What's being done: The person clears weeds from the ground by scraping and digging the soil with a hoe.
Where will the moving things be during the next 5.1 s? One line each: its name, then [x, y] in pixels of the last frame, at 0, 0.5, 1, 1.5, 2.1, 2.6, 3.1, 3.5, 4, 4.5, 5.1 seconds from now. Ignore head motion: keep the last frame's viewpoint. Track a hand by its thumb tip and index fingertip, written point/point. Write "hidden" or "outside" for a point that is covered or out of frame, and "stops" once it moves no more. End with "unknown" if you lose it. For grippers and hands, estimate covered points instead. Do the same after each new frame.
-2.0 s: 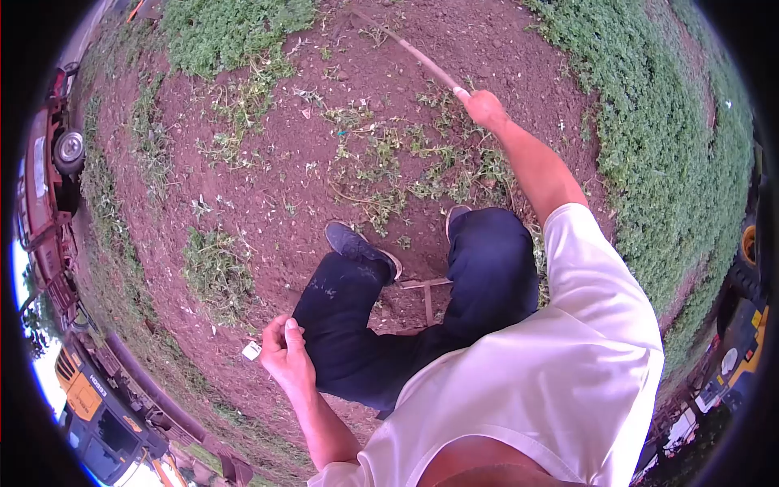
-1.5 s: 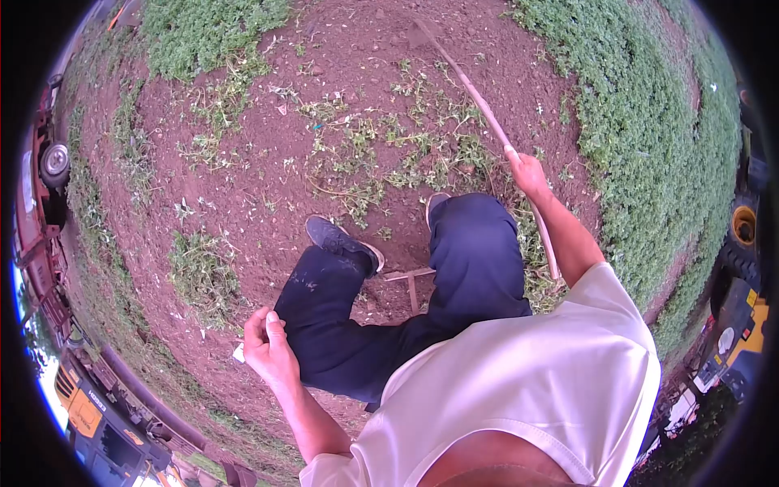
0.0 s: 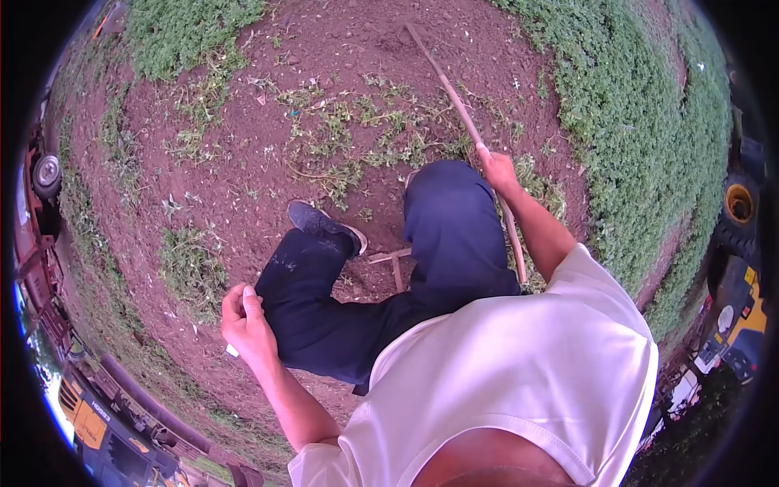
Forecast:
hoe with wooden handle: [469, 124] [391, 115] [419, 150] [512, 216] [511, 211] [529, 189] [546, 282] [531, 244] [544, 283] [547, 214] [555, 327]
left hand: [247, 291]/[245, 288] [243, 321]/[242, 313] [240, 335]/[241, 330] [244, 339]/[242, 334] [238, 325]/[239, 320] [241, 317]/[240, 312] [244, 306]/[239, 302] [241, 307]/[237, 302] [244, 314]/[242, 310] [243, 309]/[239, 306] [245, 304]/[241, 301]
right hand: [479, 145]/[483, 165] [454, 164]/[456, 179] [460, 181]/[478, 192] [536, 256]/[543, 268] [524, 237]/[525, 254] [533, 213]/[531, 236] [554, 328]/[554, 342] [542, 287]/[541, 301] [562, 331]/[566, 344] [550, 237]/[543, 263] [549, 366]/[545, 380]

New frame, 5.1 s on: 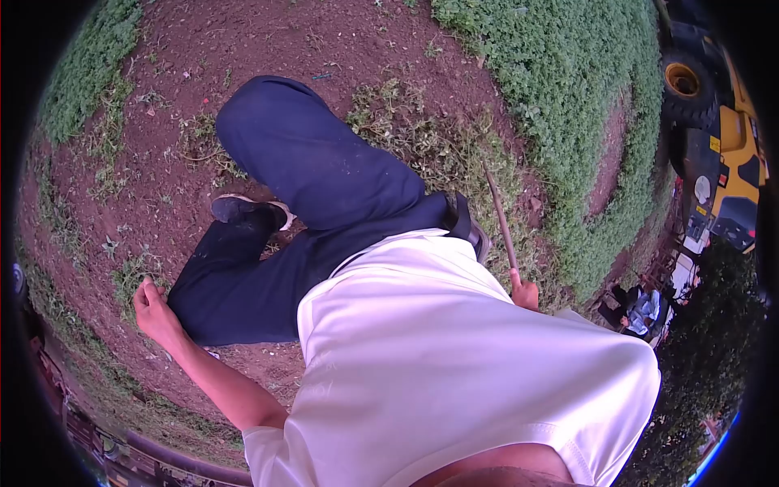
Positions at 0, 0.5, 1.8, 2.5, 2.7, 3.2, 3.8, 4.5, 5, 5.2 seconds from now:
hoe with wooden handle: [503, 222] [370, 104] [226, 150] [212, 127] [214, 132] [244, 156] [383, 66] [465, 152] [408, 108] [466, 165]
left hand: [146, 278]/[149, 281] [143, 302]/[146, 299] [148, 312]/[152, 311] [148, 310]/[151, 308] [149, 314]/[153, 311] [148, 314]/[152, 312] [149, 307]/[152, 306] [150, 292]/[153, 295] [146, 284]/[149, 286] [147, 281]/[150, 283]
right hand: [512, 266]/[515, 285] [417, 134]/[442, 143] [308, 103]/[322, 94] [297, 99]/[312, 100] [297, 103]/[310, 102] [338, 97]/[358, 85] [428, 66]/[453, 61] [506, 193]/[517, 208] [431, 130]/[445, 156] [494, 207]/[502, 226]

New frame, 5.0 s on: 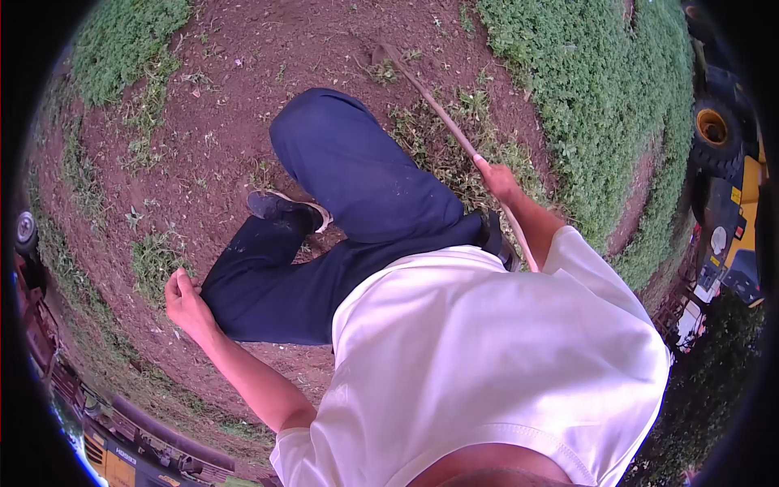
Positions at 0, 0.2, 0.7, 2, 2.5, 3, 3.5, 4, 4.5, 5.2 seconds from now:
hoe with wooden handle: [460, 136] [504, 198] [399, 140] [282, 89] [311, 108] [262, 115] [282, 130] [389, 112] [408, 108] [387, 27]
left hand: [180, 270]/[182, 272] [182, 267]/[183, 268] [179, 281]/[183, 282] [179, 287]/[182, 288] [177, 293]/[179, 291] [175, 288]/[178, 287] [177, 293]/[180, 292] [176, 290]/[178, 289] [177, 276]/[181, 277] [175, 264]/[178, 265]
right hand: [479, 162]/[488, 187] [525, 242]/[529, 259] [432, 162]/[449, 173] [347, 115]/[360, 125] [425, 112]/[449, 114] [326, 97]/[330, 112] [354, 97]/[366, 99] [399, 112]/[424, 108] [438, 141]/[450, 156] [398, 44]/[409, 72]

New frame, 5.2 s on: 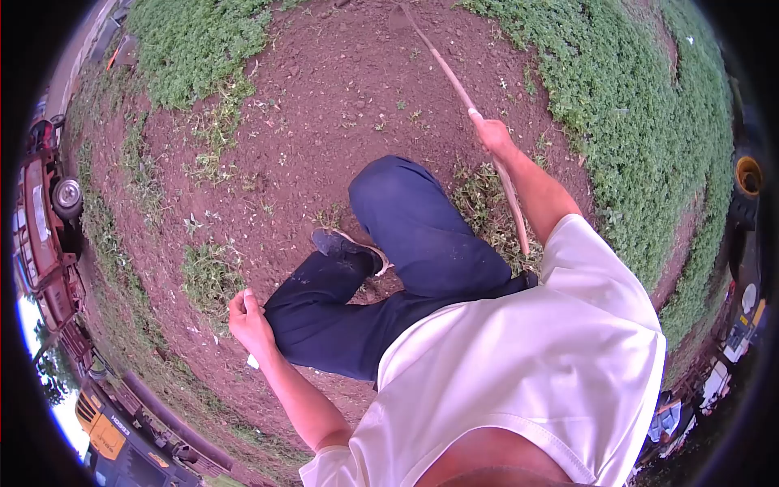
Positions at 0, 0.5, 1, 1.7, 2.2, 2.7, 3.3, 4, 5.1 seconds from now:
hoe with wooden handle: [463, 95] [474, 197] [403, 105] [475, 141] [491, 171] [477, 145] [483, 152] [396, 138] [334, 167]
left hand: [247, 292]/[249, 292] [247, 294]/[248, 294] [246, 302]/[247, 302] [244, 304]/[246, 302] [244, 307]/[246, 306] [245, 311]/[246, 309] [244, 312]/[245, 310] [248, 372]/[249, 365] [257, 391]/[261, 389]
right hand: [472, 114]/[480, 142] [497, 229]/[506, 242] [416, 118]/[428, 137] [493, 172]/[501, 186] [507, 200]/[514, 215] [486, 169]/[501, 181] [499, 184]/[509, 204] [434, 173]/[444, 182] [383, 185]/[398, 171]

